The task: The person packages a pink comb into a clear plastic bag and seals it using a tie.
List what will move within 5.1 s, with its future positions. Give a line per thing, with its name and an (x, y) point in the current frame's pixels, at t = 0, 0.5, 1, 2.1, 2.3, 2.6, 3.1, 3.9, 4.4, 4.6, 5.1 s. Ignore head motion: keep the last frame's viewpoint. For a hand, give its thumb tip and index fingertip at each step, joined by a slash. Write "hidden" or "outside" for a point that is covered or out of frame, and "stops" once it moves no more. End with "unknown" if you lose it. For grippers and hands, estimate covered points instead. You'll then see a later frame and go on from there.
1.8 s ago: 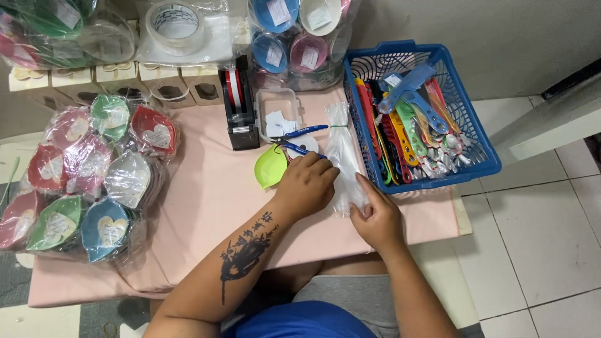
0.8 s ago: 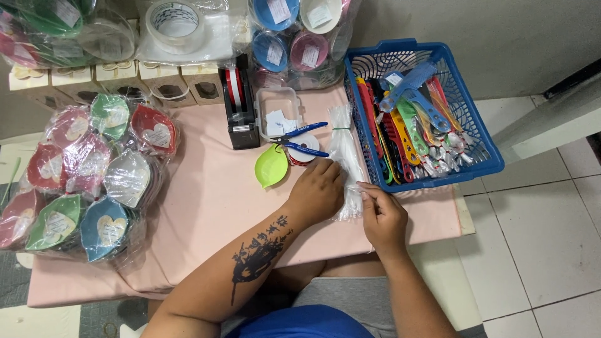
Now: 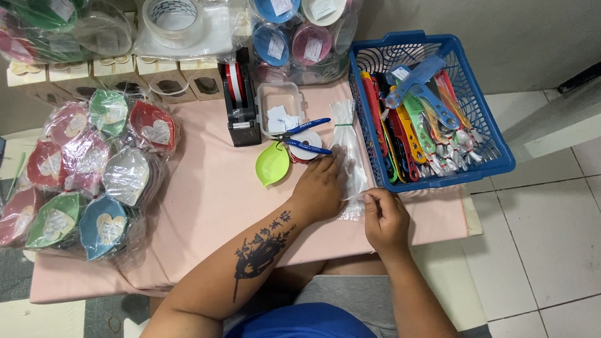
pink comb: (375, 113) (375, 113) (375, 113) (375, 113) (371, 107) (375, 110) (408, 98) (311, 101) (330, 105) (328, 107) (320, 108)
clear plastic bag: (350, 169) (353, 174) (341, 187) (272, 165) (270, 166) (266, 163) (262, 160) (244, 177) (251, 191) stops
left hand: (347, 200)/(346, 171) (343, 189)/(355, 166) (348, 174)/(356, 161) (271, 151)/(271, 159) (270, 151)/(273, 150) (265, 146)/(269, 144) (267, 149)/(261, 150) (261, 140)/(268, 140) (275, 157)/(273, 152) stops
right hand: (368, 194)/(364, 196) (370, 197)/(366, 198) (345, 216)/(345, 215) (384, 143)/(388, 138) (386, 144)/(391, 134) (385, 141)/(391, 135) (431, 92)/(438, 99) (329, 100)/(339, 81) (361, 97)/(359, 90) (361, 95)/(358, 91) (352, 93)/(348, 90)

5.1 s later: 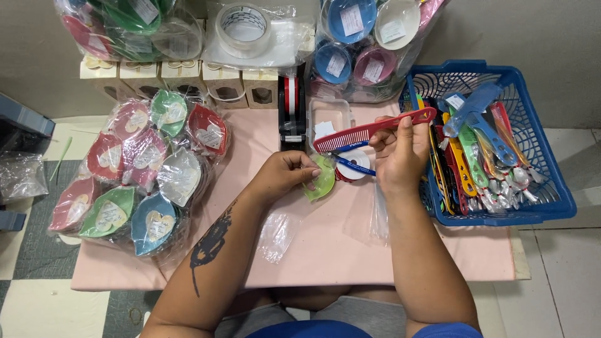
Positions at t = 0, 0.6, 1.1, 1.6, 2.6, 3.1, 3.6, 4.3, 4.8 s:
pink comb: (375, 130) (376, 136) (371, 140) (355, 148) (306, 183) (319, 179) (348, 124) (268, 130) (259, 148)
clear plastic bag: (291, 207) (293, 206) (296, 209) (296, 209) (300, 192) (332, 165) (357, 124) (282, 128) (269, 160)
left hand: (320, 175)/(318, 170) (319, 173)/(319, 172) (324, 185)/(321, 182) (328, 184)/(322, 187) (319, 158)/(317, 155) (322, 165)/(324, 165) (286, 142)/(301, 134) (243, 124)/(256, 122) (243, 129)/(260, 132)
right hand: (412, 119)/(407, 114) (405, 119)/(403, 114) (395, 121)/(406, 109) (373, 127)/(387, 108) (330, 160)/(331, 136) (352, 135)/(372, 104) (406, 116)/(406, 114) (377, 127)/(362, 116) (334, 124)/(329, 115)

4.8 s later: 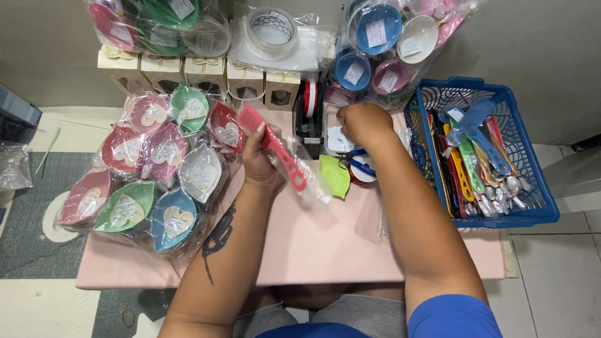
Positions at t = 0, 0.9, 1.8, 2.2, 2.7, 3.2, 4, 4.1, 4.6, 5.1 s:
pink comb: (273, 147) (284, 147) (291, 136) (284, 130) (276, 126) (280, 127) (283, 134) (283, 133) (281, 133) (287, 135)
clear plastic bag: (285, 160) (294, 160) (304, 139) (296, 134) (294, 130) (295, 129) (298, 134) (298, 133) (297, 134) (304, 135)
small white paper label: hidden (347, 125) (350, 137) (370, 129) (363, 135) (356, 136) (353, 141) (353, 141) (346, 140) (340, 142)
left hand: (261, 128)/(277, 132) (279, 127)/(293, 134) (278, 116)/(290, 134) (296, 130)/(290, 133) (286, 124)/(283, 129) (296, 128)/(287, 128) (307, 137)/(299, 139) (307, 138)/(300, 140) (304, 134)/(298, 137) (311, 140)/(308, 140)
right hand: (346, 128)/(341, 119) (355, 125)/(354, 121) (361, 133)/(354, 131) (377, 133)/(386, 122) (369, 138)/(375, 132) (365, 138)/(373, 127) (366, 138)/(369, 135) (365, 140)/(369, 135) (366, 139)/(359, 136) (357, 146)/(356, 136)

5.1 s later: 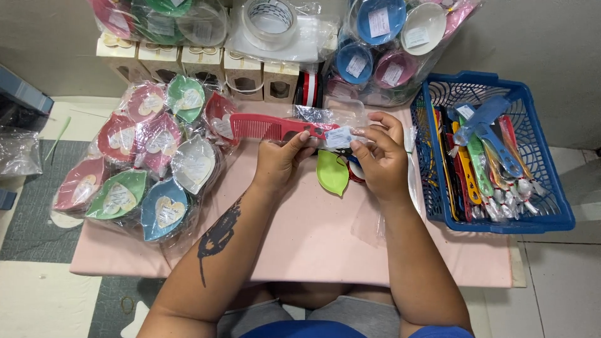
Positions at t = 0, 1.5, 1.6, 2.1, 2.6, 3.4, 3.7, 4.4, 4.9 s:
pink comb: (285, 130) (370, 136) (371, 136) (371, 133) (365, 135) (370, 139) (369, 139) (360, 139) (362, 151)
clear plastic bag: (300, 130) (394, 124) (393, 124) (386, 116) (381, 121) (385, 126) (383, 127) (375, 125) (379, 140)
small white paper label: (338, 137) (420, 119) (419, 119) (394, 109) (333, 159) (343, 167) (342, 168) (335, 173) (329, 175)
left hand: (308, 134)/(306, 135) (324, 152)/(322, 147) (327, 158)/(326, 150) (331, 162)/(331, 157) (325, 150)/(324, 145) (333, 163)/(335, 154) (332, 168)/(334, 156) (334, 160)/(337, 155) (329, 160)/(330, 159)
right hand: (354, 141)/(353, 131) (403, 132)/(395, 131) (406, 133)/(393, 134) (381, 134)/(377, 139) (370, 139)/(371, 133) (377, 133)/(370, 131) (373, 135)/(367, 134) (360, 139)/(377, 121) (403, 128)/(409, 115)

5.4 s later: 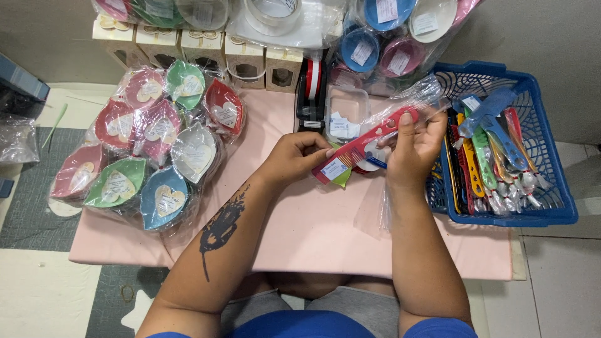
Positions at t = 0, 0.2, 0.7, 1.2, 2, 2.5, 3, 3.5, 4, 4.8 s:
pink comb: (365, 143) (365, 144) (364, 144) (361, 129) (353, 105) (371, 116) (356, 126) (318, 119) (300, 132) (316, 130)
clear plastic bag: (379, 131) (379, 132) (378, 133) (376, 115) (362, 88) (391, 109) (366, 110) (313, 102) (284, 124) (294, 123)
small white paper label: (333, 169) (332, 170) (331, 170) (331, 159) (336, 146) (340, 142) hidden hidden hidden hidden
left hand: (335, 152)/(335, 152) (333, 151)/(332, 152) (334, 151)/(332, 152) (329, 141)/(327, 144) (324, 137)/(323, 139) (330, 142)/(327, 145) (322, 144)/(328, 121) (329, 141)/(325, 133) (313, 127)/(316, 121) (264, 105)/(270, 98)
right hand: (411, 115)/(420, 109) (413, 115)/(420, 109) (415, 115)/(427, 110) (369, 126)/(366, 133) (358, 131)/(382, 106) (349, 144)/(346, 134) (357, 144)/(362, 143) (344, 150)/(359, 117) (353, 142)/(347, 133) (361, 136)/(348, 126)

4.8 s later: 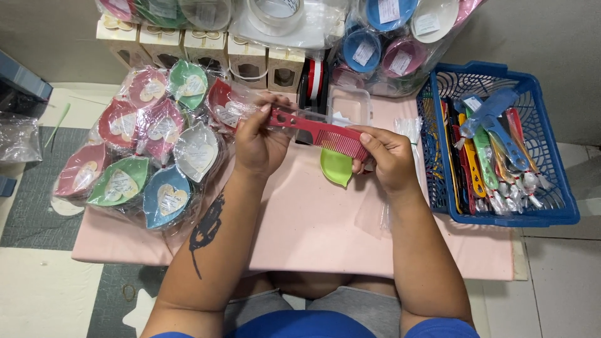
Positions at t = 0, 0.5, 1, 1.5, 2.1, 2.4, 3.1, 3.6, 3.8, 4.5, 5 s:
pink comb: (317, 131) (307, 129) (300, 134) (303, 134) (297, 142) (292, 143) (307, 112) (306, 111) (301, 112) (292, 108) (299, 114)
clear plastic bag: (296, 123) (290, 121) (286, 126) (287, 129) (283, 135) (278, 134) (296, 102) (296, 101) (291, 103) (281, 98) (286, 103)
left hand: (266, 106)/(272, 98) (321, 135)/(326, 120) (316, 132)/(323, 124) (311, 129)/(318, 127) (302, 140)/(302, 138) (284, 135)/(285, 135) (324, 132)/(327, 124) (317, 128)/(325, 126) (321, 126)/(322, 129) (306, 114)/(311, 118) (320, 125)/(322, 126)
right hand: (362, 136)/(349, 127) (355, 139)/(343, 129) (350, 143)/(336, 128) (353, 144)/(339, 129) (347, 150)/(334, 148) (339, 157)/(328, 155) (351, 143)/(336, 142) (347, 146)/(333, 144) (340, 151)/(325, 148) (335, 154)/(323, 146) (341, 143)/(339, 132)

